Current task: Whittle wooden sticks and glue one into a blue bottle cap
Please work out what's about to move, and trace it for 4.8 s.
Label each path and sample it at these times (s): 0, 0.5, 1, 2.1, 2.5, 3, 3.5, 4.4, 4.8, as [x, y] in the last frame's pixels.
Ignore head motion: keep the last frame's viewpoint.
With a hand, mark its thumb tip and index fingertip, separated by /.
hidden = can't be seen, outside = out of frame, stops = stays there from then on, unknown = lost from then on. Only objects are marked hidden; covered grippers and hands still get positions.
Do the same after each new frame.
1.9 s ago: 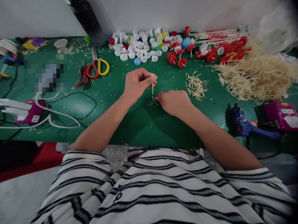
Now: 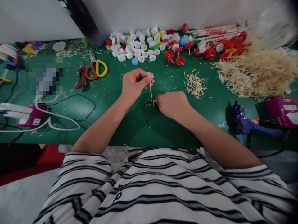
slim metal utility knife: [154, 100] [156, 99] [152, 91] [155, 99] [157, 90] [153, 96] [153, 99] [154, 100] [151, 92]
right hand: [157, 100]/[160, 104] [158, 98]/[161, 102] [154, 92]/[157, 93] [157, 99]/[161, 101] [157, 93]/[161, 96] [155, 97]/[159, 99] [155, 100]/[158, 101] [159, 103]/[159, 105] [153, 93]/[157, 94]

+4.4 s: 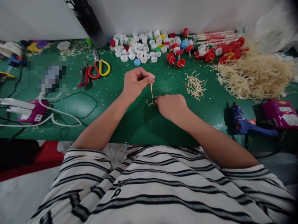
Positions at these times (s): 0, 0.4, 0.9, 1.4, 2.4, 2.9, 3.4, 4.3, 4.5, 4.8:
slim metal utility knife: [155, 100] [152, 92] [154, 92] [154, 100] [155, 98] [154, 91] [154, 99] [154, 94] [155, 94] [155, 97]
left hand: [157, 75]/[147, 79] [158, 74]/[151, 79] [158, 75]/[151, 79] [156, 75]/[150, 78] [156, 76]/[154, 78] [156, 74]/[154, 77] [157, 75]/[155, 79] stops
right hand: [160, 103]/[159, 105] [154, 93]/[158, 94] [155, 93]/[158, 96] [156, 98]/[158, 101] [157, 100]/[159, 103] [156, 92]/[159, 93] [156, 99]/[159, 101] [156, 95]/[160, 96] [156, 95]/[160, 96] [157, 97]/[160, 98]

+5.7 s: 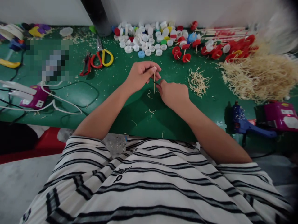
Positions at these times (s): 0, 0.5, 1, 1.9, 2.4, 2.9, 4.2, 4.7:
short wooden stick: [155, 82] [155, 82] [157, 88] [156, 85] [156, 84] [158, 88] [157, 83] [156, 83]
slim metal utility knife: [157, 84] [158, 88] [159, 92] [161, 87] [158, 90] [161, 87] [188, 96] [189, 96]
left hand: [161, 66]/[159, 71] [159, 68]/[160, 74] [166, 80]/[166, 84] [160, 72]/[159, 78] [160, 73]/[160, 78] [164, 80]/[163, 86] [162, 74]/[162, 79] [161, 74]/[162, 79]
right hand: [158, 86]/[163, 87] [160, 90]/[163, 92] [162, 93]/[163, 97] [165, 92]/[161, 82] [164, 92]/[159, 94] [168, 95]/[160, 94] [183, 98]/[179, 94] [180, 100]/[179, 96]

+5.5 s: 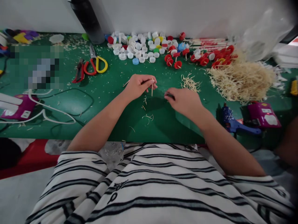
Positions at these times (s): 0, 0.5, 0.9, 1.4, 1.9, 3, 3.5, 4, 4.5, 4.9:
short wooden stick: [152, 89] [151, 89] [152, 88] [150, 93] [149, 90] [145, 92] [144, 90] [145, 91] stops
slim metal utility knife: [170, 96] [171, 96] [180, 86] [176, 89] [174, 89] [164, 94] stops
small metal blade piece: hidden hidden [168, 84] [165, 85] [162, 89] [158, 86] [157, 84] [158, 87] stops
left hand: [157, 79]/[157, 84] [155, 80]/[156, 84] [155, 79]/[155, 84] [159, 80]/[155, 87] [167, 89]/[159, 91] [160, 85]/[155, 86] [158, 84]/[154, 85] [158, 87]/[155, 87] stops
right hand: [165, 99]/[166, 99] [170, 97]/[171, 97] [167, 83]/[171, 86] [163, 84]/[168, 87] [160, 87]/[165, 89] [158, 94]/[158, 99] stops

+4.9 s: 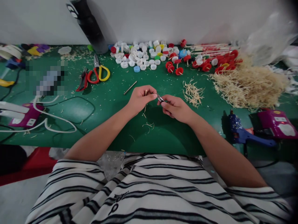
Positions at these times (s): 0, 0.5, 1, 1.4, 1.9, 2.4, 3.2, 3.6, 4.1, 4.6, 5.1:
slim metal utility knife: [163, 101] [162, 102] [164, 102] [166, 100] [174, 99] [167, 99] [164, 101] stops
right hand: [159, 103]/[158, 105] [159, 102]/[158, 106] [160, 103]/[159, 106] [160, 101]/[160, 103] [168, 93]/[167, 101] [164, 99]/[160, 102] [162, 102]/[156, 104] stops

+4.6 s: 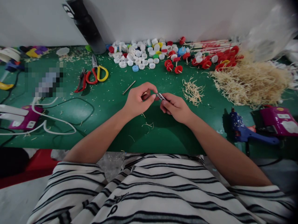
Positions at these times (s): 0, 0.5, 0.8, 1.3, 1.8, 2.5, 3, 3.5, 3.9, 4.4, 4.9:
short wooden stick: [143, 100] [144, 99] [144, 100] [143, 99] [141, 98] [138, 92] [140, 93] [141, 99] [120, 68] [52, 87] hidden
slim metal utility knife: [163, 99] [163, 99] [163, 98] [165, 99] [167, 98] [176, 93] [205, 41] [184, 45] [175, 54] [183, 65] [143, 89]
red and black pliers: [81, 81] [81, 81] [81, 81] [81, 81] [81, 81] [81, 81] [81, 81] [81, 81] [81, 81] [80, 77] [132, 62]
left hand: [154, 97]/[156, 95] [153, 97]/[156, 95] [153, 98]/[158, 95] [155, 96]/[156, 93] [152, 94]/[154, 94] [143, 74]/[146, 82] [144, 75]/[147, 84] [148, 80]/[148, 85] [124, 70]/[120, 68] [94, 79]/[73, 85] [134, 84]/[127, 82]
right hand: [161, 101]/[155, 102] [160, 101]/[155, 101] [159, 99]/[157, 102] [162, 98]/[159, 105] [162, 98]/[159, 99] [167, 93]/[165, 89] [203, 45]/[196, 41] [178, 49]/[185, 48] [172, 52]/[179, 59] [182, 61]/[187, 69] [138, 85]/[145, 88]

